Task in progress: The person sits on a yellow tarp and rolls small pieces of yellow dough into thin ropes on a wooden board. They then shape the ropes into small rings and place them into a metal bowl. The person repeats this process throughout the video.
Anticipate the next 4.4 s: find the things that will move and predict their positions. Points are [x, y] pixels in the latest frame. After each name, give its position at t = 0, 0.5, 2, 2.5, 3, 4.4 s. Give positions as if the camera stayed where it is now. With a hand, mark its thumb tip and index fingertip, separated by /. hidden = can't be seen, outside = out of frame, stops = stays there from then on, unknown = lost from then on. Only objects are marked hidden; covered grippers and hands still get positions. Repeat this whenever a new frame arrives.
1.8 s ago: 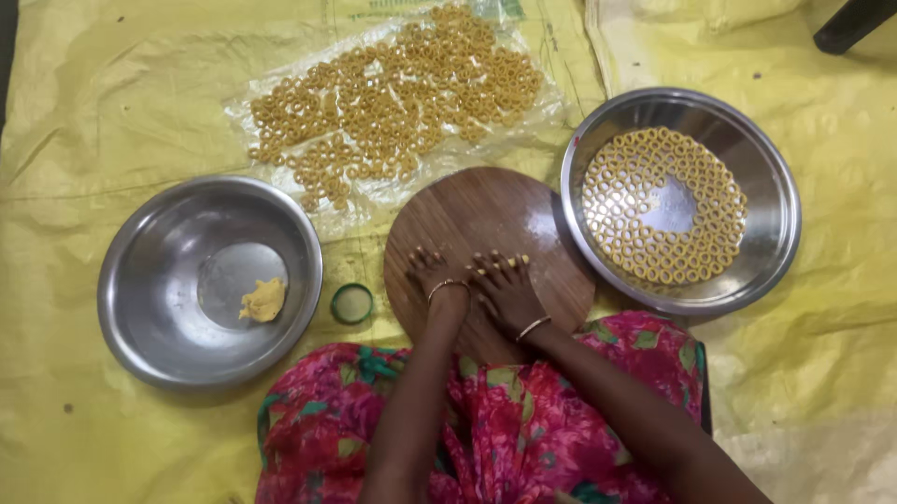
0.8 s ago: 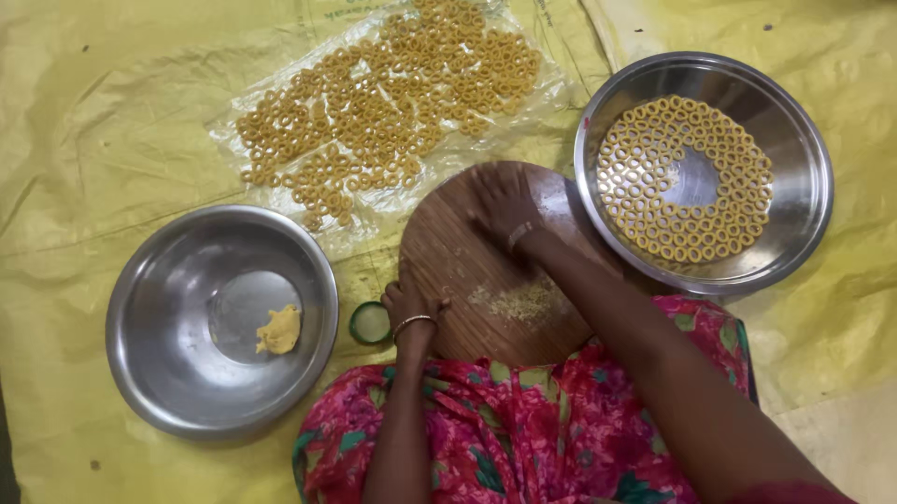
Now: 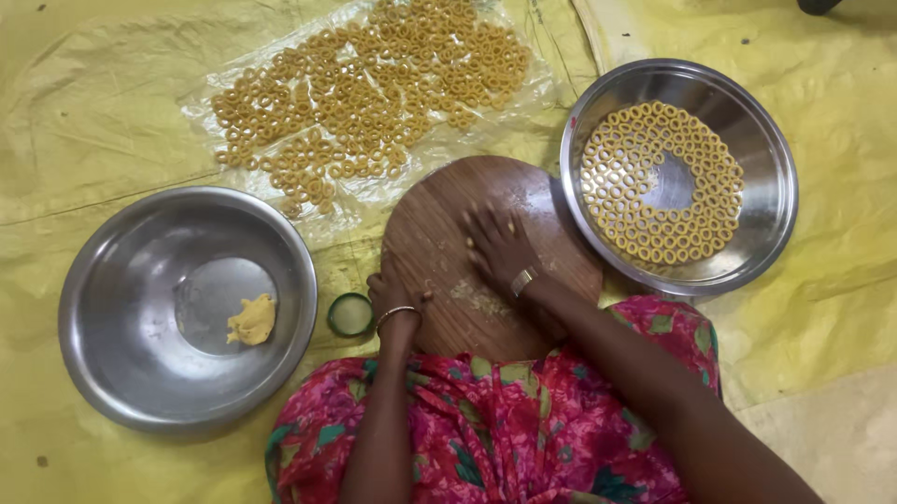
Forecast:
small piece of yellow dough: hidden [497, 239] [507, 267] [506, 264] [506, 260] hidden
right hand: [470, 252]/[466, 213] [456, 274]/[462, 229] [489, 321]/[488, 272] [430, 203]/[441, 159] [493, 307]/[482, 269] [463, 225]/[471, 186]

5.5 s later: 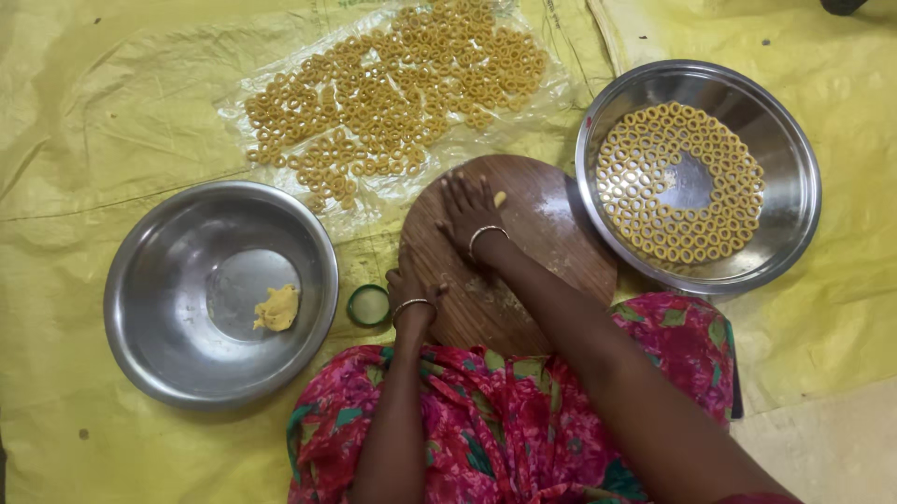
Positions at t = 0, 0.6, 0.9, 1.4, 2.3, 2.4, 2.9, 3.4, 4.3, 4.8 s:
small piece of yellow dough: [484, 204] [514, 259] [498, 229] [512, 243] [506, 235] [510, 248] [487, 215] [497, 251] [508, 229] [511, 231]
right hand: [439, 222]/[445, 184] [516, 292]/[515, 254] [493, 236]/[498, 195] [522, 269]/[534, 224] [463, 269]/[457, 232] [475, 296]/[466, 259] [427, 237]/[431, 193] [459, 296]/[451, 264] [527, 217]/[529, 211] [528, 247]/[527, 226]

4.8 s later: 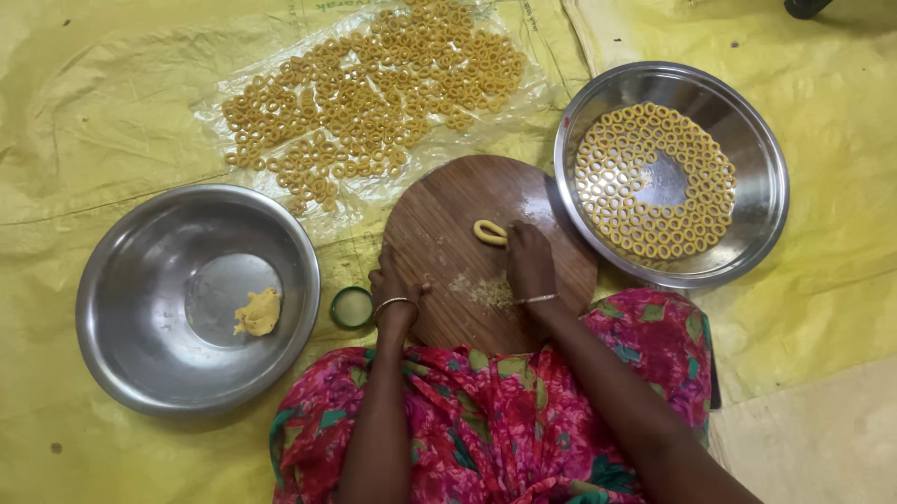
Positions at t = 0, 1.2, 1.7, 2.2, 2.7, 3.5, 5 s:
small piece of yellow dough: [492, 232] [494, 240] [480, 224] [486, 238] [492, 252] [501, 276] [459, 219]
right hand: [509, 248]/[508, 227] [459, 256]/[463, 218] [449, 219]/[460, 184] [493, 227]/[495, 219] [447, 216]/[457, 172] [504, 305]/[494, 269] [435, 200]/[444, 162]

